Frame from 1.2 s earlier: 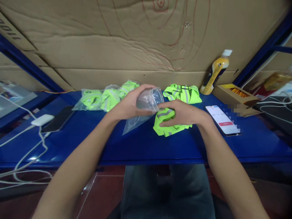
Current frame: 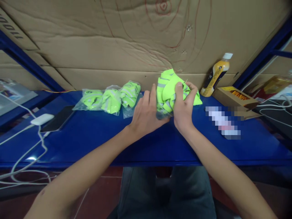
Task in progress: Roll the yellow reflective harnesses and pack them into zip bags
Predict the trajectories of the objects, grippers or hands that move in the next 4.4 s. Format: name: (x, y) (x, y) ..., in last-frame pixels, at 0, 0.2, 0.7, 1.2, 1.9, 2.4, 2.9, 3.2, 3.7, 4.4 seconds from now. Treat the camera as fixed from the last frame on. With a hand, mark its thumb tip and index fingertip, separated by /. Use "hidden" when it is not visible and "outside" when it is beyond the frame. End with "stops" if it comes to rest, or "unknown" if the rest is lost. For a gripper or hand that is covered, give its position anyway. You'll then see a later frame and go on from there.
yellow reflective harness: (170, 91) (166, 95) (165, 93) (163, 94) (160, 101) (164, 104) (161, 107) (162, 101) (159, 103) (154, 106)
clear zip bag: (159, 111) (158, 111) (155, 108) (151, 110) (153, 108) (157, 110) (157, 112) (156, 105) stops
left hand: (172, 116)/(156, 84) (173, 116)/(156, 84) (168, 118)/(158, 79) (165, 116)/(152, 82) (162, 119)/(152, 81) (168, 120)/(158, 86) (169, 124)/(161, 93) (160, 115)/(154, 90) (159, 115)/(155, 98) (158, 114)/(155, 97)
right hand: (179, 84)/(184, 82) (171, 85)/(179, 86) (160, 97)/(167, 90) (157, 94)/(169, 93) (163, 90)/(165, 95) (158, 103)/(166, 97) (154, 108)/(160, 103) (158, 98)/(167, 97) (161, 116)/(162, 104) (154, 110)/(156, 111)

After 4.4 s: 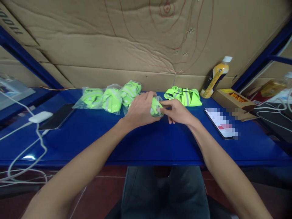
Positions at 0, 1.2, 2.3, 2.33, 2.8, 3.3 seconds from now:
yellow reflective harness: (156, 106) (157, 109) (155, 116) (154, 116) (158, 108) (150, 90)
clear zip bag: (156, 106) (156, 112) (154, 116) (154, 116) (157, 107) (149, 90)
left hand: (159, 114)/(156, 97) (161, 94)/(163, 98) (161, 96)/(158, 96) (161, 96)/(158, 97) (159, 91)/(161, 95) (137, 79)/(142, 83)
right hand: (156, 110)/(157, 111) (160, 96)/(158, 85) (157, 97)/(173, 106) (157, 97)/(173, 106) (157, 86)/(161, 95) (152, 88)/(161, 90)

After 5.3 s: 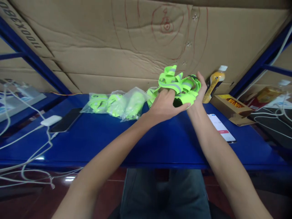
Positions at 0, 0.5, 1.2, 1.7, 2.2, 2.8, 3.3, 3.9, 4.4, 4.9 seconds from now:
yellow reflective harness with black buckle: (178, 88) (165, 106) (155, 103) (173, 86) (177, 88) (167, 112) (167, 115) (167, 107) (155, 84) (154, 106)
left hand: (186, 105)/(178, 92) (181, 115)/(177, 105) (159, 86)/(156, 94) (149, 89)/(150, 94) (157, 81)/(149, 72) (170, 99)/(165, 84) (166, 102)/(164, 98) (150, 83)/(145, 83) (50, 70)/(60, 75) (66, 47)/(73, 59)

